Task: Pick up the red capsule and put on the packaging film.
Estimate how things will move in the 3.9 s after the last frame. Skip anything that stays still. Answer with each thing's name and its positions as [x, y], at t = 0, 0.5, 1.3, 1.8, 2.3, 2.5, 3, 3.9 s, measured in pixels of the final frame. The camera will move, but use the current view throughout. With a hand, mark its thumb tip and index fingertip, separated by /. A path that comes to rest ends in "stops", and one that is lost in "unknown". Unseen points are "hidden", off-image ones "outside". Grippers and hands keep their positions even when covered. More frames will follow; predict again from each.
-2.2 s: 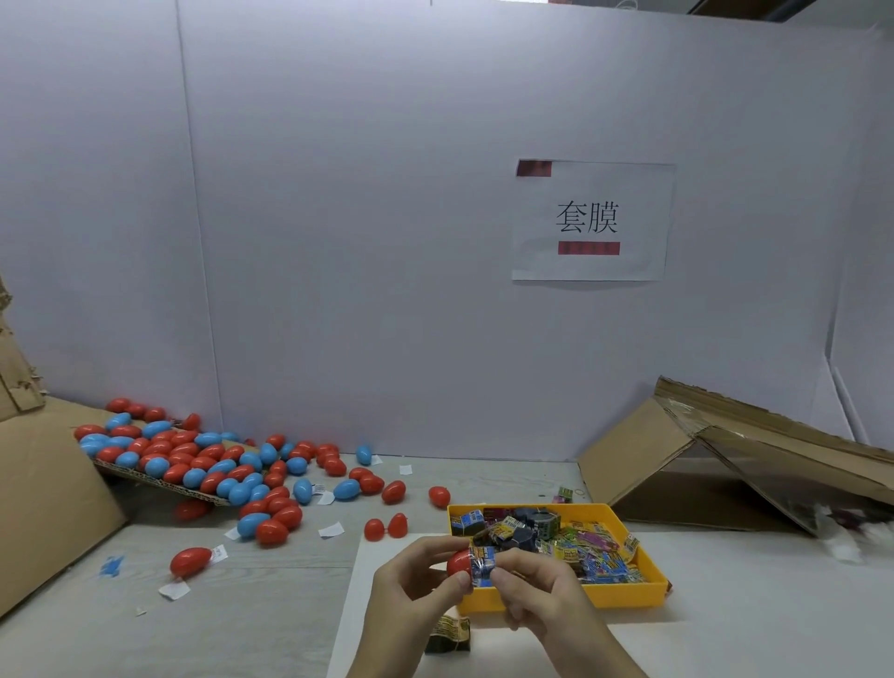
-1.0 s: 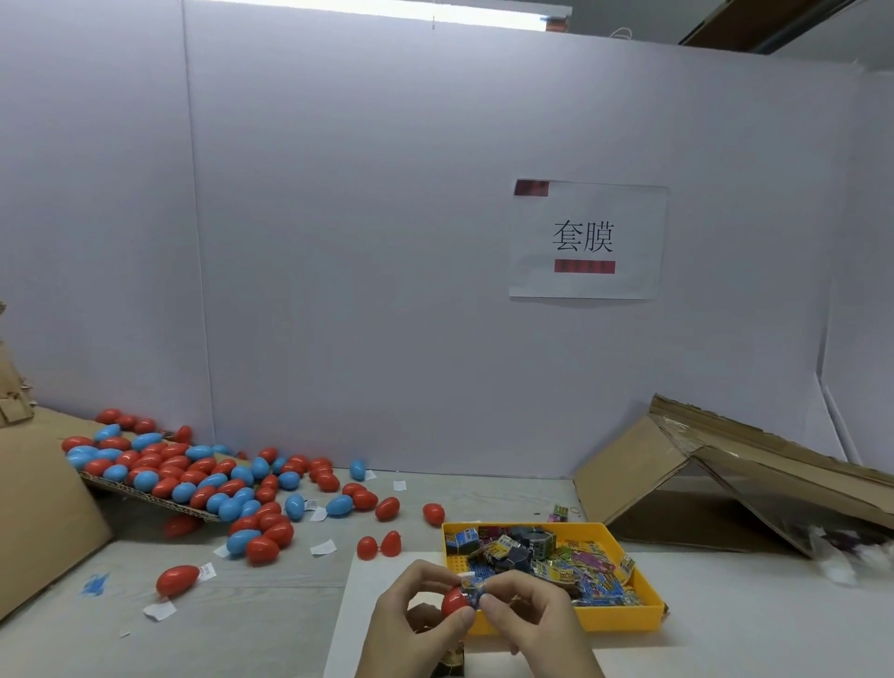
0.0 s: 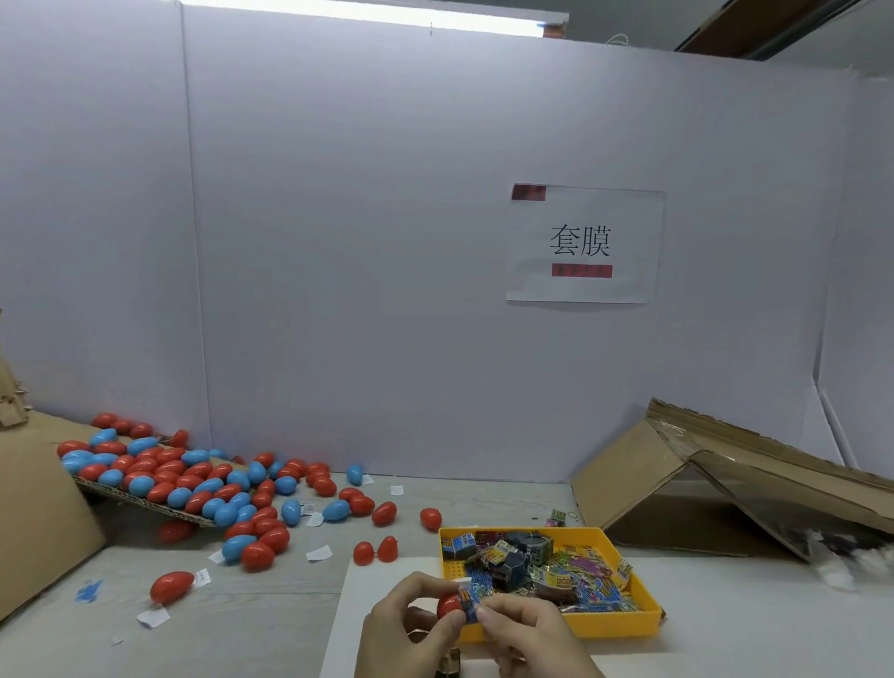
left hand: [463, 616]/[458, 593] [463, 612]/[453, 590] [477, 621]/[460, 606] [463, 621]/[453, 614] [461, 607]/[454, 598] [458, 610]/[460, 596] [462, 608]/[461, 586] [460, 607]/[464, 582]
right hand: [466, 607]/[458, 621] [463, 610]/[460, 616] [467, 615]/[481, 602] [457, 604]/[448, 600] [461, 613]/[462, 619] [460, 613]/[464, 589] [459, 614]/[471, 603] [460, 603]/[463, 611]

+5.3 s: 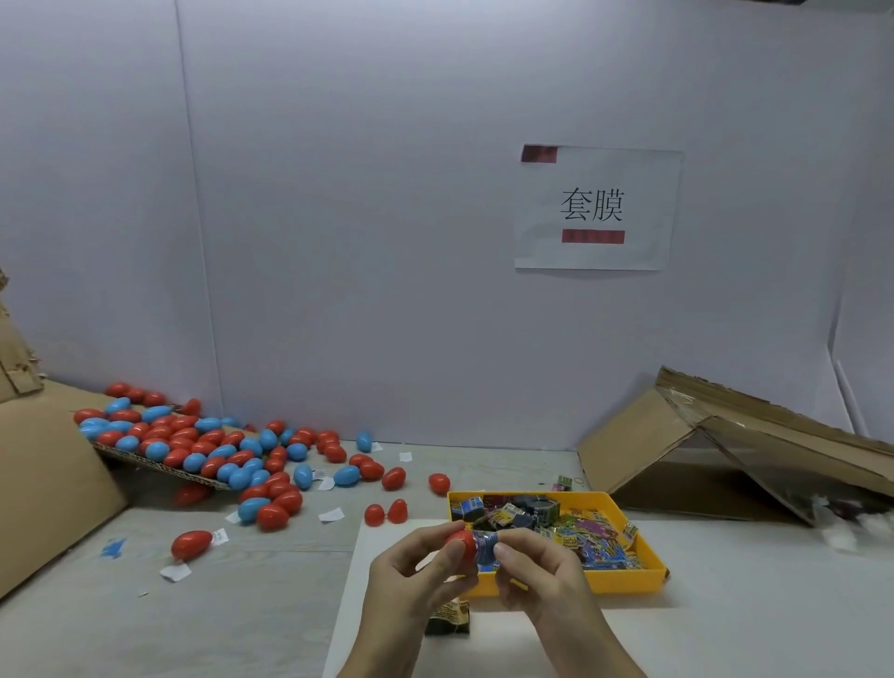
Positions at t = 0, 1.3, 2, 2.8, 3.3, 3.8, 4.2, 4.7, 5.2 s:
left hand: [468, 555]/[470, 535] [465, 551]/[462, 519] [467, 555]/[467, 525] [472, 559]/[470, 530] [475, 562]/[470, 525] [480, 568]/[473, 532] [474, 568]/[470, 537] [481, 574]/[474, 541] [485, 573]/[484, 548]
right hand: [489, 554]/[477, 553] [488, 551]/[473, 551] [494, 544]/[481, 536] [485, 551]/[474, 558] [478, 556]/[478, 553] [479, 562]/[483, 540] [472, 569]/[476, 555] [465, 586]/[474, 538] [476, 574]/[482, 536]

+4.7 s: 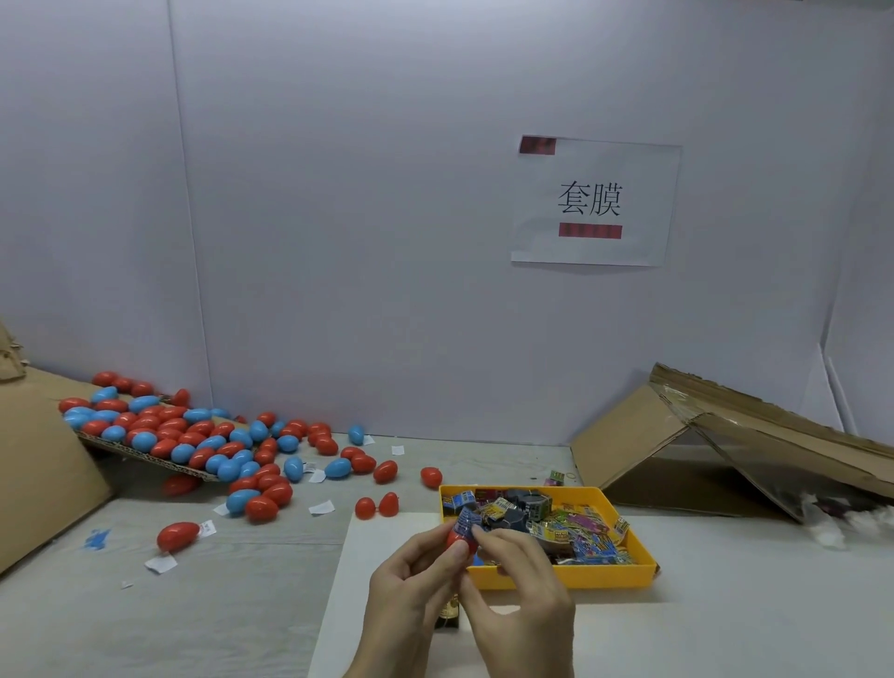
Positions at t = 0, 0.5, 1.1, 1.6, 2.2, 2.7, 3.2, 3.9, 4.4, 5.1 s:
left hand: [472, 568]/[466, 535] [476, 568]/[475, 542] [479, 561]/[479, 546] [453, 529]/[470, 537] [465, 553]/[483, 544] [463, 551]/[479, 539] [464, 543]/[467, 523] [456, 539]/[466, 519] [448, 536]/[454, 510] [454, 537]/[449, 516]
right hand: [455, 580]/[465, 532] [466, 568]/[474, 530] [472, 557]/[474, 528] [469, 558]/[477, 521] [466, 558]/[486, 507] [477, 566]/[483, 525] [458, 567]/[467, 507] [466, 571]/[476, 521] [463, 557]/[469, 512] [463, 557]/[469, 513]

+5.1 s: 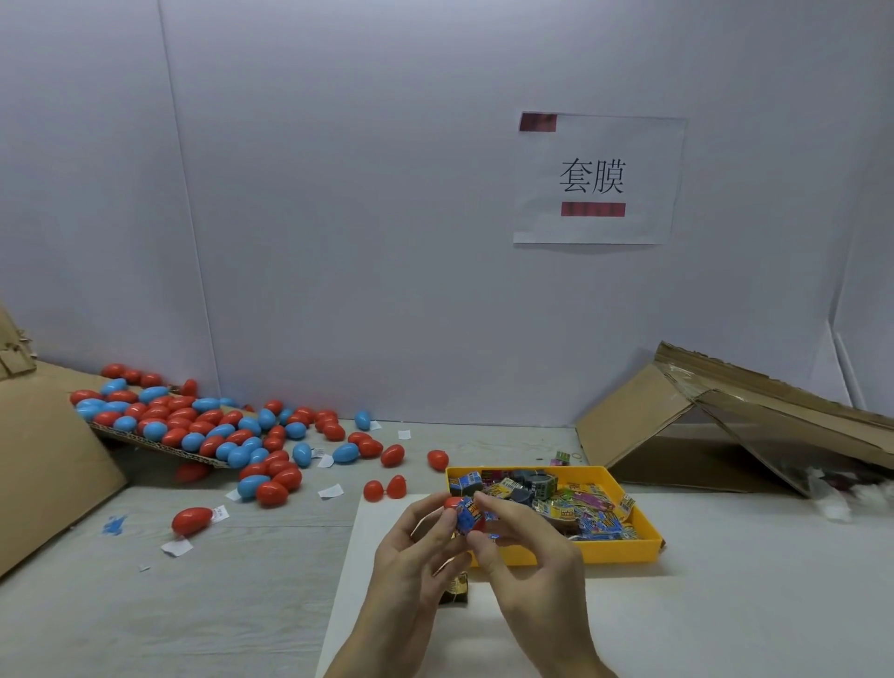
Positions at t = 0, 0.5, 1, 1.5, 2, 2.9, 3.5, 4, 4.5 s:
red capsule: [462, 512] [541, 476] [699, 375] hidden hidden hidden hidden hidden hidden
blue printed film sleeve: [469, 516] [542, 485] [694, 375] hidden hidden hidden hidden hidden hidden
stack of black and gold film sleeves: [454, 590] [454, 590] [454, 590] [448, 585] [450, 581] [453, 574] [449, 572] [446, 571] [458, 584]
left hand: [461, 515]/[455, 496] [365, 512]/[374, 504] [374, 520]/[382, 522] [445, 607]/[444, 542] [461, 568]/[448, 539] [465, 567]/[447, 548] unknown
right hand: [470, 533]/[474, 491] [546, 492]/[541, 486] [648, 378]/[636, 379] [469, 560]/[448, 559] [434, 560]/[437, 558] [466, 549]/[458, 554] unknown

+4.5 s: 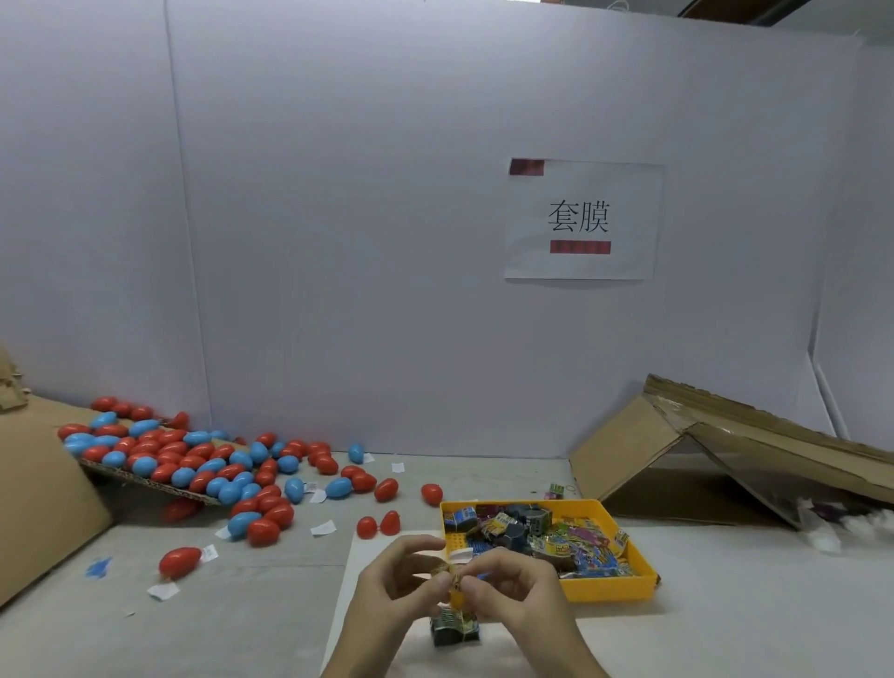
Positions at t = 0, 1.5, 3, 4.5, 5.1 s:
gold printed film sleeve: [454, 576] [464, 587] [470, 542] [466, 558] [467, 568]
red capsule: [263, 533] [263, 533] [262, 529] [440, 566] [449, 581]
left hand: [454, 574]/[443, 549] [447, 579]/[456, 564] [271, 530]/[267, 504] [441, 561]/[443, 543] [450, 563]/[456, 559]
right hand: [459, 583]/[456, 578] [468, 597]/[460, 542] [500, 555]/[492, 503] [502, 554]/[478, 514] [479, 572]/[474, 536]

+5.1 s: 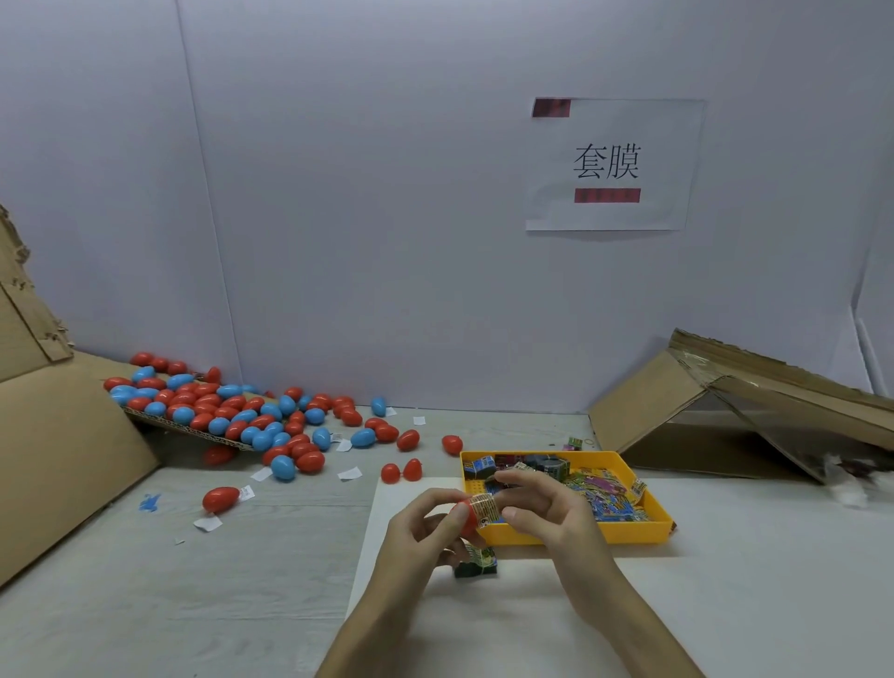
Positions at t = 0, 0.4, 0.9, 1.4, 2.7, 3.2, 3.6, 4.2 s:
left hand: [469, 502]/[474, 500] [468, 505]/[470, 500] [465, 500]/[464, 499] [465, 498]/[466, 491] [468, 499]/[465, 493] [466, 501]/[477, 489] [470, 503]/[466, 499] [467, 500]/[455, 508]
right hand: [497, 512]/[492, 479] [488, 515]/[489, 483] [486, 516]/[485, 485] [490, 516]/[492, 484] [485, 520]/[484, 489] [485, 519]/[484, 484] [485, 519]/[487, 489] [472, 523]/[481, 505]

